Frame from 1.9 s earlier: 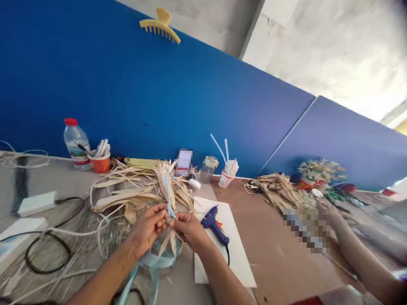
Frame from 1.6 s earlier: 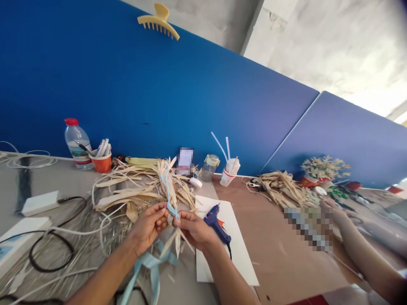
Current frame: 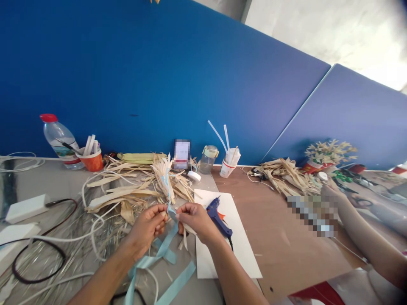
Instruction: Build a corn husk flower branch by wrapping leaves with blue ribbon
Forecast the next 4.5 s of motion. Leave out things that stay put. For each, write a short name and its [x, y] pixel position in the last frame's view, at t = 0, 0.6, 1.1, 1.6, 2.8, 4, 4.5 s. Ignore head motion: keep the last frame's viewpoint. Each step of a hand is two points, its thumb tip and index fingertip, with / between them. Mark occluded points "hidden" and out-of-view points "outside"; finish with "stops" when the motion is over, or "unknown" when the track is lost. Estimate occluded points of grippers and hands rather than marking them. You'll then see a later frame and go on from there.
corn husk flower branch: [169, 200] [173, 201] [172, 200] [169, 199] [170, 198] [169, 206] [160, 197]
light blue ribbon: [163, 248] [167, 249] [163, 244] [164, 239] [163, 238] [164, 247] [160, 243]
left hand: [172, 212]/[170, 212] [171, 213]/[170, 215] [169, 213]/[170, 214] [170, 210]/[169, 213] [173, 214]/[172, 215] [174, 219]/[171, 222] [166, 212]/[161, 212]
right hand: [176, 216]/[176, 217] [179, 219]/[178, 220] [175, 218]/[179, 219] [175, 217]/[177, 220] [178, 220]/[178, 221] [180, 226]/[179, 230] [208, 203]/[204, 200]

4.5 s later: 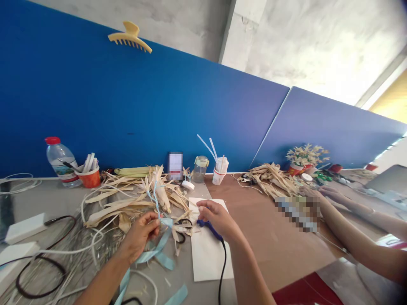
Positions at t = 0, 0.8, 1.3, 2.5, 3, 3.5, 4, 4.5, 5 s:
corn husk flower branch: [157, 206] [153, 206] [151, 206] [148, 202] stops
blue hot glue gun: [207, 225] [205, 218] [222, 203] [174, 222] stops
left hand: [163, 219]/[158, 221] [161, 220]/[157, 222] [159, 218]/[156, 221] [156, 214]/[155, 217] stops
right hand: [200, 207]/[196, 206] [209, 228]/[212, 223] [223, 205]/[217, 212] [173, 233]/[175, 210] [176, 232]/[175, 210] [175, 232]/[175, 210] [176, 230]/[176, 209] stops

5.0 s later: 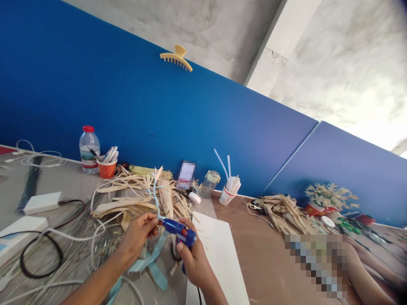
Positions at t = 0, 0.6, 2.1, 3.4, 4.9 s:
blue hot glue gun: [181, 231] [182, 231] [186, 229] stops
right hand: [180, 243]/[182, 221] [181, 243]/[182, 220] [186, 236]/[179, 231] [186, 237]/[180, 224] [188, 237]/[183, 243]

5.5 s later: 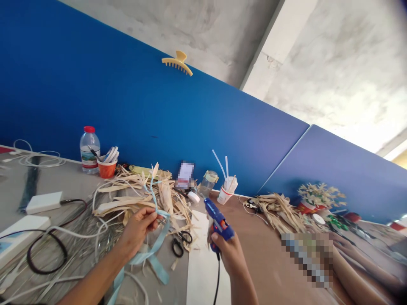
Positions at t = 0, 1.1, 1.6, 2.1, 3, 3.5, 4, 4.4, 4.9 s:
corn husk flower branch: [155, 199] [166, 209] [160, 206] [157, 204] [148, 195] [167, 207] [160, 206] [157, 205] [159, 208]
light blue ribbon: [152, 252] [159, 266] [153, 264] [151, 263] [173, 239] [191, 249] [166, 274] stops
blue hot glue gun: [218, 221] [204, 242] stops
left hand: [160, 213]/[157, 214] [168, 225]/[165, 226] [165, 220]/[160, 219] [162, 216]/[157, 216] [156, 209]/[153, 214] [168, 226]/[163, 231] [164, 220]/[159, 222] [163, 217]/[159, 219] [167, 223]/[162, 230]
right hand: [212, 233]/[210, 228] [186, 218]/[174, 223] [192, 208]/[171, 220] [166, 231]/[165, 227] [176, 244]/[174, 225] [188, 203]/[186, 210] [168, 222]/[166, 223] [167, 219]/[164, 212] [169, 223]/[165, 222]

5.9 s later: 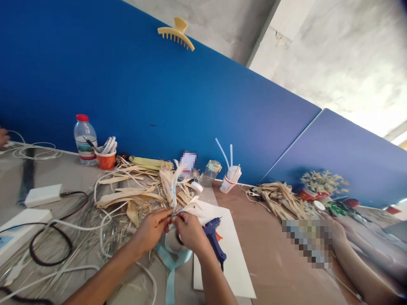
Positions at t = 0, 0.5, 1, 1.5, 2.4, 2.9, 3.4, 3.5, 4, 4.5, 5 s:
corn husk flower branch: [174, 198] [176, 196] [174, 198] [168, 196] [171, 198] [171, 197] [170, 199] [167, 200] [162, 201] [157, 198] [160, 202]
left hand: [172, 219]/[180, 215] [174, 218]/[181, 211] [174, 219]/[179, 219] [171, 212]/[171, 216] [171, 215]/[176, 217] [172, 215]/[177, 212] [174, 217]/[180, 212] [174, 220]/[180, 214] [170, 218]/[171, 217] [167, 211]/[166, 210] [167, 213]/[166, 214]
right hand: [175, 219]/[170, 226] [176, 214]/[175, 223] [177, 217]/[178, 225] [175, 215]/[175, 225] [176, 217]/[172, 222] [175, 215]/[174, 220] [173, 217]/[175, 222] [172, 218]/[175, 223] [168, 221]/[172, 226] [168, 225]/[170, 227] [169, 222]/[166, 223]

